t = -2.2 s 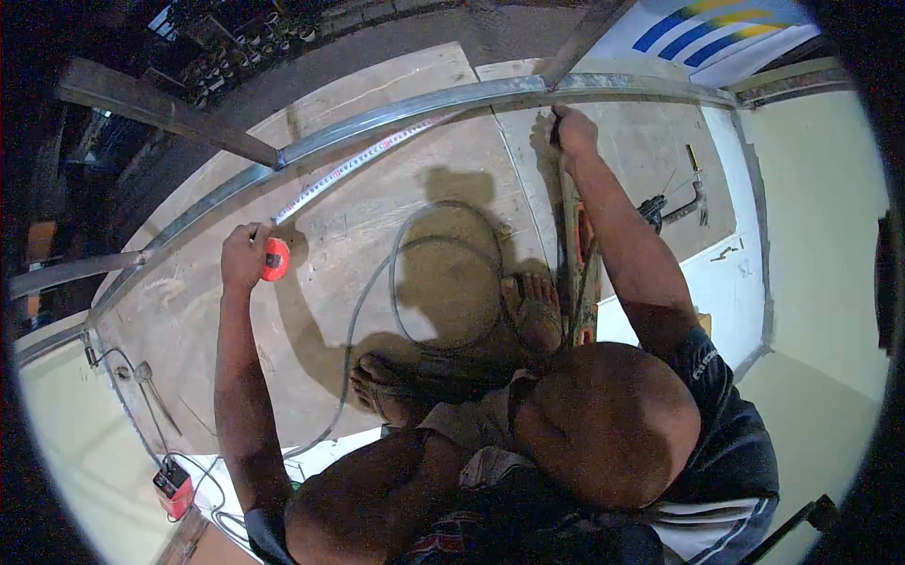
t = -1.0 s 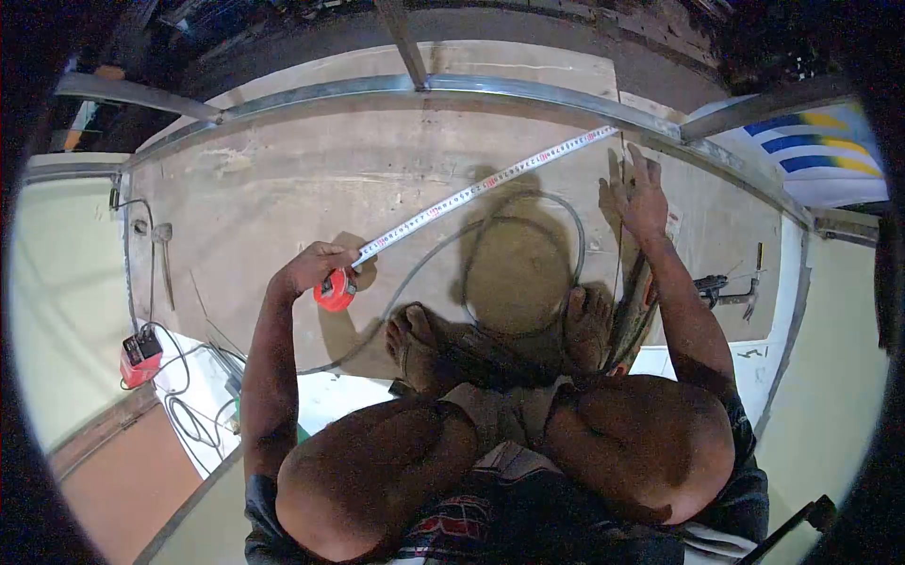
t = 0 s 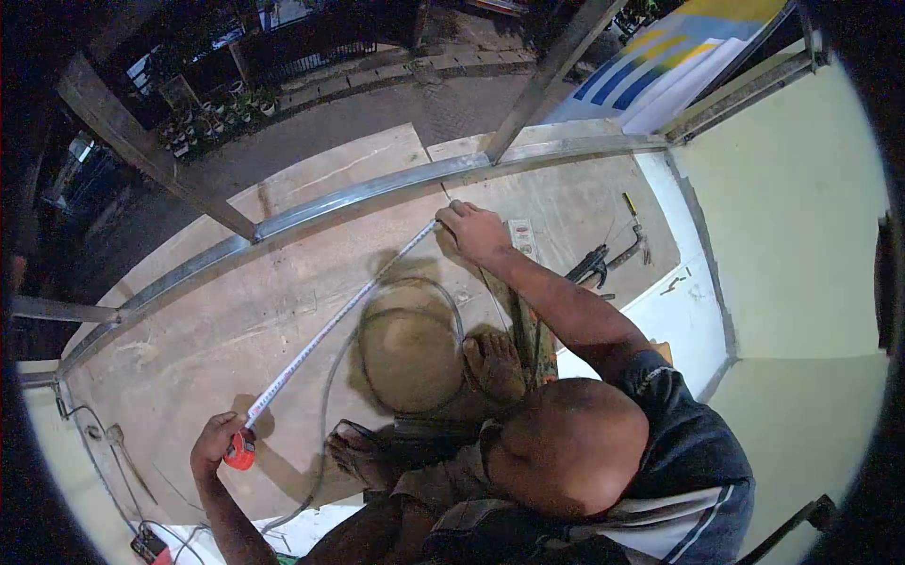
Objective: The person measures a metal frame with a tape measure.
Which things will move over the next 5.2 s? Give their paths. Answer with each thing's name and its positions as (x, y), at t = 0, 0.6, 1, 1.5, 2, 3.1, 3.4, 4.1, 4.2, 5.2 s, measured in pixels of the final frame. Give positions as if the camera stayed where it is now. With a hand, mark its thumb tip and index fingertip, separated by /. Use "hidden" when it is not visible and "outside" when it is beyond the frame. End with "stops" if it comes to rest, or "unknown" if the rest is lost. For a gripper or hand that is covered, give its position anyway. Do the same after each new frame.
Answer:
red tape measure: (240, 449) (201, 377) (183, 323) (195, 326) (192, 326) (190, 319) stops
left hand: (242, 421)/(246, 433) (208, 338)/(206, 351) (192, 280)/(189, 294) (194, 284)/(191, 289) (187, 283)/(181, 290) (187, 277)/(181, 283) (187, 277)/(181, 282) (188, 278)/(181, 282) (188, 279)/(181, 284) (185, 276)/(177, 277)
right hand: (446, 231)/(446, 221) (382, 217)/(375, 200) (341, 211)/(336, 198) (333, 223)/(327, 214) (324, 229)/(318, 219) stops

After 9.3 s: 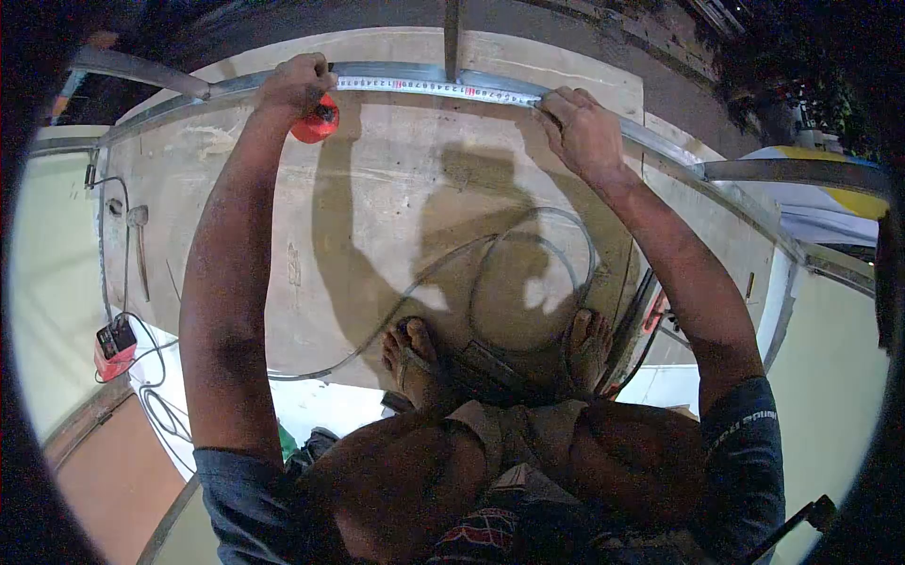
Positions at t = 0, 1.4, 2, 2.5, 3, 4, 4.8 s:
red tape measure: (317, 119) (315, 119) (317, 119) (318, 121) (346, 140) (382, 135) (393, 136)
left hand: (334, 76)/(319, 76) (332, 77)/(320, 75) (334, 77)/(317, 79) (334, 82)/(319, 81) (360, 96)/(347, 91) (396, 89)/(372, 79) (410, 91)/(381, 78)
right hand: (542, 115)/(547, 106) (541, 113)/(546, 105) (541, 113)/(547, 105) (542, 120)/(546, 108) (583, 142)/(588, 130) (609, 144)/(610, 128) (614, 152)/(621, 135)

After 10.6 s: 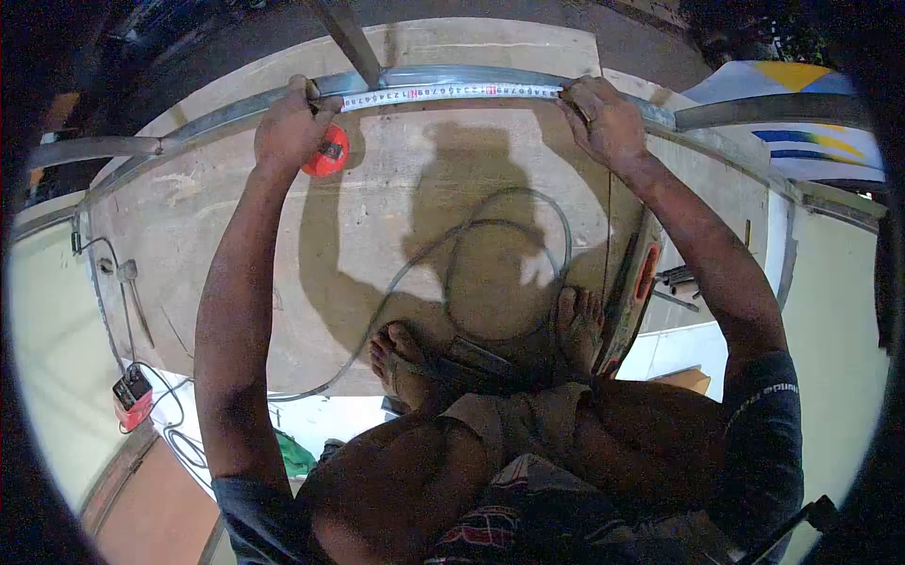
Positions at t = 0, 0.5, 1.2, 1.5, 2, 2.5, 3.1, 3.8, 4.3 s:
red tape measure: (327, 151) (328, 153) (392, 167) (414, 156) (422, 151) (422, 152) (427, 149) stops
left hand: (340, 103)/(310, 97) (338, 103)/(309, 99) (406, 115)/(372, 116) (432, 103)/(404, 106) (435, 99)/(412, 103) (418, 101)/(413, 97) (419, 102)/(432, 81) (411, 116)/(442, 83) (413, 114)/(453, 84)
right hand: (568, 105)/(572, 98) (572, 109)/(576, 99) (632, 143)/(630, 121) (643, 137)/(647, 120) (643, 135)/(644, 116) (637, 135)/(636, 115) stops

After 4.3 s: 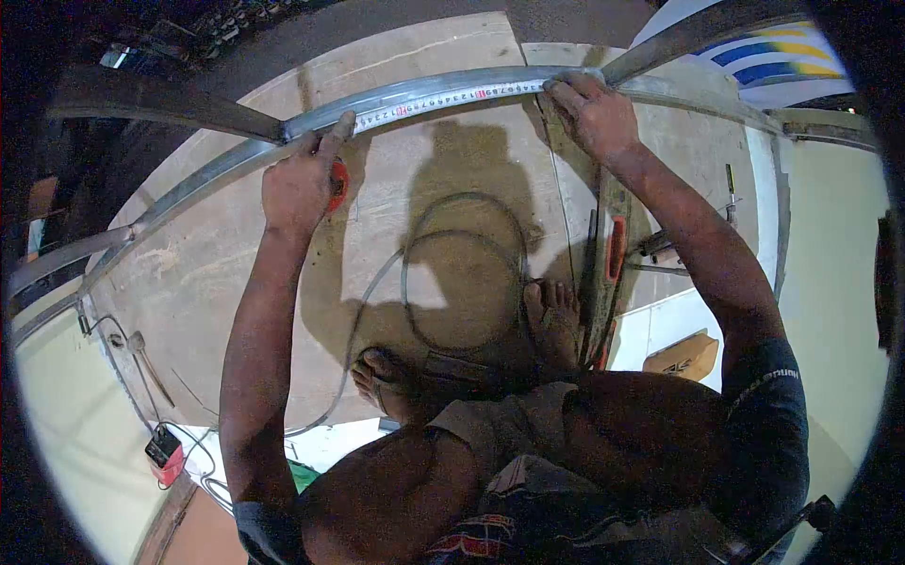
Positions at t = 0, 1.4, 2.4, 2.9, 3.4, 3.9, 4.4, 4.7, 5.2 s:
red tape measure: (337, 186) (339, 188) (338, 186) (340, 184) (341, 185) (345, 196) (364, 302) (389, 317) (402, 255)
left hand: (319, 158)/(348, 117) (320, 156)/(347, 116) (318, 161)/(346, 114) (318, 159)/(348, 114) (319, 158)/(352, 112) (325, 173)/(351, 124) (366, 254)/(365, 261) (410, 270)/(411, 280) (428, 218)/(412, 208)
right hand: (562, 108)/(549, 84) (564, 101)/(552, 80) (566, 99)/(559, 83) (564, 99)/(552, 80) (562, 91)/(553, 79) (578, 120)/(575, 98) (562, 202)/(560, 184) (556, 208)/(557, 187) (604, 224)/(599, 210)

